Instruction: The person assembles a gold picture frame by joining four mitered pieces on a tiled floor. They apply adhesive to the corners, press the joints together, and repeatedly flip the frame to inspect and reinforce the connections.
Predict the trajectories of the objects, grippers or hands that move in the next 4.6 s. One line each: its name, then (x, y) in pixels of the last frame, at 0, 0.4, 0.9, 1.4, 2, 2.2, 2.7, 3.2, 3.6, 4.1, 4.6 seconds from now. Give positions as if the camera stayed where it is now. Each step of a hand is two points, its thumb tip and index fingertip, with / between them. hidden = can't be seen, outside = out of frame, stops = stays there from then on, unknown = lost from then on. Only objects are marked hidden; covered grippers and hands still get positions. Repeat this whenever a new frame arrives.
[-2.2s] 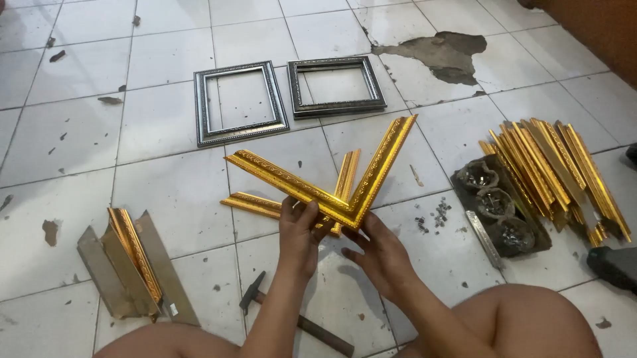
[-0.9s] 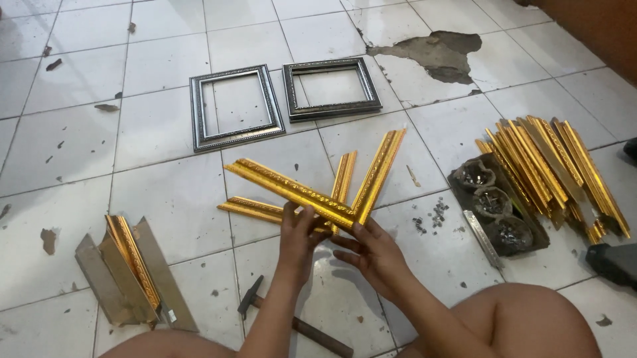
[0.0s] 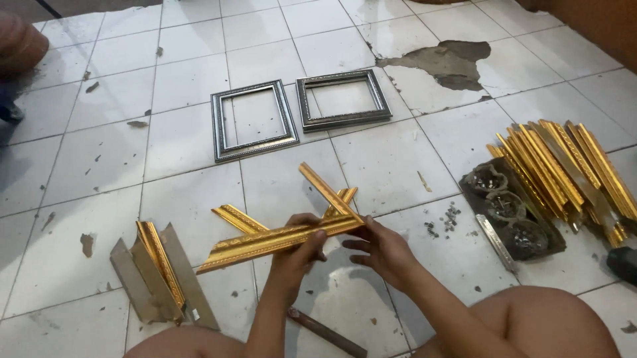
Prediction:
gold L-shaped frame half: (294, 237) (291, 228) (329, 207) (340, 194) (350, 197) (351, 197) (353, 196) (352, 196) (340, 195) stops
gold L-shaped frame half: (249, 225) (249, 225) (249, 225) (266, 234) (268, 219) (268, 217) (268, 217) (270, 216) (264, 232) (260, 232) (253, 234)
hammer with wooden handle: (311, 324) (311, 324) (311, 324) (306, 318) (283, 307) stops
left hand: (325, 235)/(321, 226) (310, 216)/(304, 208) (331, 245)/(321, 209) (317, 269)/(329, 244) (310, 267)/(322, 250) (326, 269)/(334, 247) (329, 272)/(338, 248) (341, 266)/(340, 248) (346, 265)/(343, 250) stops
right hand: (367, 216)/(347, 221) (378, 225)/(354, 217) (344, 259)/(333, 264) (355, 247)/(360, 242) (362, 249)/(366, 244) (361, 247)/(366, 243) (360, 250)/(367, 245) (359, 253)/(365, 248) (357, 250)/(362, 246) stops

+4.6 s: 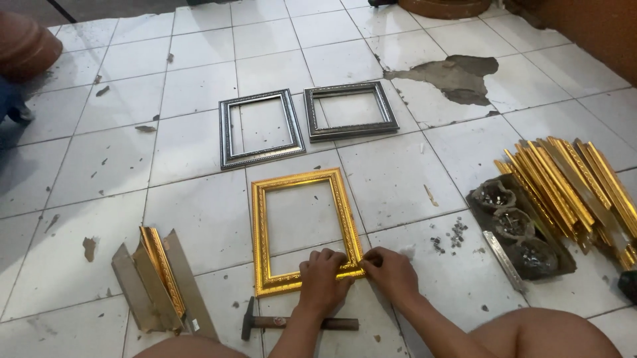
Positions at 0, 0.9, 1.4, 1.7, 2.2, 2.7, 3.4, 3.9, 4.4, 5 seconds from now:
small white glue bottle: (408, 253) (408, 253) (408, 253) (408, 253) (408, 253) (408, 253) (395, 260) (390, 276) (381, 278) (381, 278)
left hand: (351, 279)/(348, 261) (355, 280)/(347, 263) (352, 280)/(360, 261) (351, 280)/(360, 264) (352, 280)/(361, 263) (352, 280)/(360, 264) (348, 279)/(355, 262) stops
right hand: (360, 263)/(364, 258) (361, 262)/(366, 258) (363, 263)/(367, 258) (376, 263)/(371, 259) (382, 267)/(375, 264) (383, 268)/(374, 263) (390, 261)/(399, 252) (387, 287)/(389, 271) (388, 286)/(385, 272) (387, 284)/(383, 272)

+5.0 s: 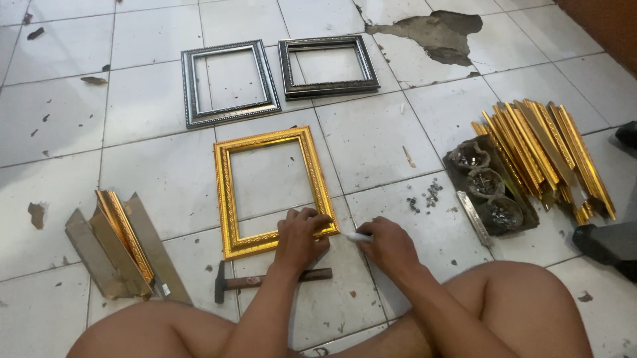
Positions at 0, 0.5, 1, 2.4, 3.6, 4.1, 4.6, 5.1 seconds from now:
small white glue bottle: (357, 237) (358, 237) (357, 237) hidden (379, 213) stops
left hand: (325, 238)/(330, 221) (325, 238)/(331, 222) (326, 238)/(330, 221) (327, 235)/(331, 218) (326, 236)/(329, 221) (325, 237)/(330, 221) (329, 235)/(331, 232) (335, 230)/(327, 218)
right hand: (362, 243)/(359, 232) (361, 243)/(359, 232) (362, 243)/(359, 233) (385, 207)/(368, 211) (366, 216)/(361, 227) (382, 207)/(354, 210) (386, 212)/(362, 223) (406, 223)/(387, 231)

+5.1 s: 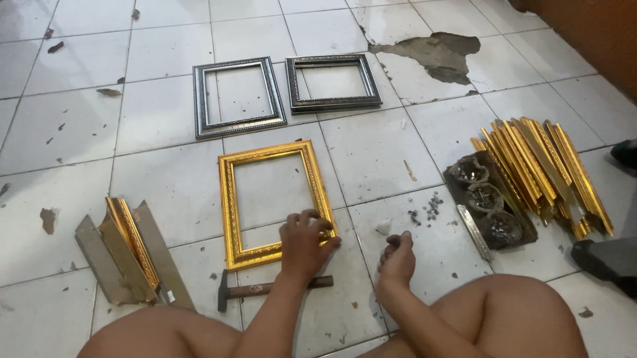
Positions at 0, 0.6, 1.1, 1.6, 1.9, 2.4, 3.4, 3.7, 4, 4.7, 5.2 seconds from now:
gold L-shaped frame half: (317, 179) (349, 202) (339, 223) (299, 250) (294, 251) (251, 246) (239, 228) stops
gold L-shaped frame half: (231, 222) (278, 159) (296, 155) (291, 165) (301, 165) (307, 173) (324, 187) stops
left hand: (338, 241)/(330, 228) (299, 245)/(310, 233) (286, 250)/(308, 232) (311, 238)/(287, 225) (295, 230)/(283, 230) (313, 245)/(315, 218) (325, 257)/(324, 237) (330, 255)/(326, 238) (330, 253)/(327, 233) (327, 255)/(324, 232) (331, 255)/(338, 233)
right hand: (408, 235)/(389, 242) (372, 229)/(356, 239) (367, 226)/(352, 234) (355, 234)/(347, 218) (379, 250)/(366, 240) (377, 219)/(380, 208) (374, 229)/(380, 211) (354, 246)/(352, 232) (355, 245)/(348, 234) (359, 248)/(348, 237) (361, 246)/(348, 237)

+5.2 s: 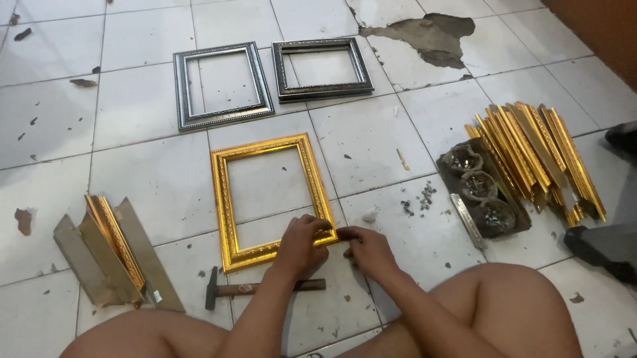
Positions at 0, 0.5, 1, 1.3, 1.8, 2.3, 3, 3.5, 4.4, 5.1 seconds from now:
small white glue bottle: (369, 217) (369, 217) (369, 217) (369, 217) (368, 226) (360, 243) (359, 247) (359, 246) (374, 230) (376, 217)
right hand: (354, 239)/(340, 230) (353, 244)/(342, 232) (347, 241)/(346, 232) (361, 238)/(365, 229) (360, 229)/(368, 219) (362, 250)/(364, 237) (366, 253)/(364, 242) (365, 252)/(363, 242) (372, 238)/(373, 223) (343, 247)/(351, 239)

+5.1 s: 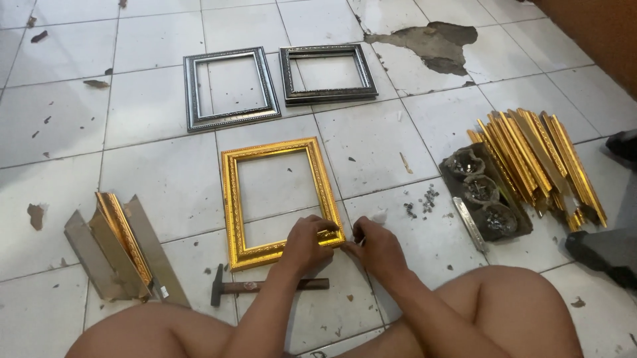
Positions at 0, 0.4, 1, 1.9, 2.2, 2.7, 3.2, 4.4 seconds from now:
gold L-shaped frame half: (235, 223) (234, 221) (230, 221) (232, 223) (234, 225) (234, 217) (228, 209) (356, 49)
gold L-shaped frame half: (321, 180) (321, 176) (316, 172) (316, 174) (319, 176) (330, 188) (337, 193) (410, 190)
left hand: (331, 252)/(336, 226) (328, 249)/(338, 225) (326, 243)/(333, 221) (327, 243)/(335, 221) (329, 250)/(332, 211) (325, 260)/(333, 227) (297, 239)/(286, 251) (330, 206)/(316, 185)
right hand: (346, 246)/(355, 239) (359, 240)/(356, 230) (357, 238)/(355, 235) (364, 232)/(345, 235) (363, 236)/(353, 236) (341, 221)/(350, 240) (334, 214)/(328, 224) (352, 222)/(354, 208)

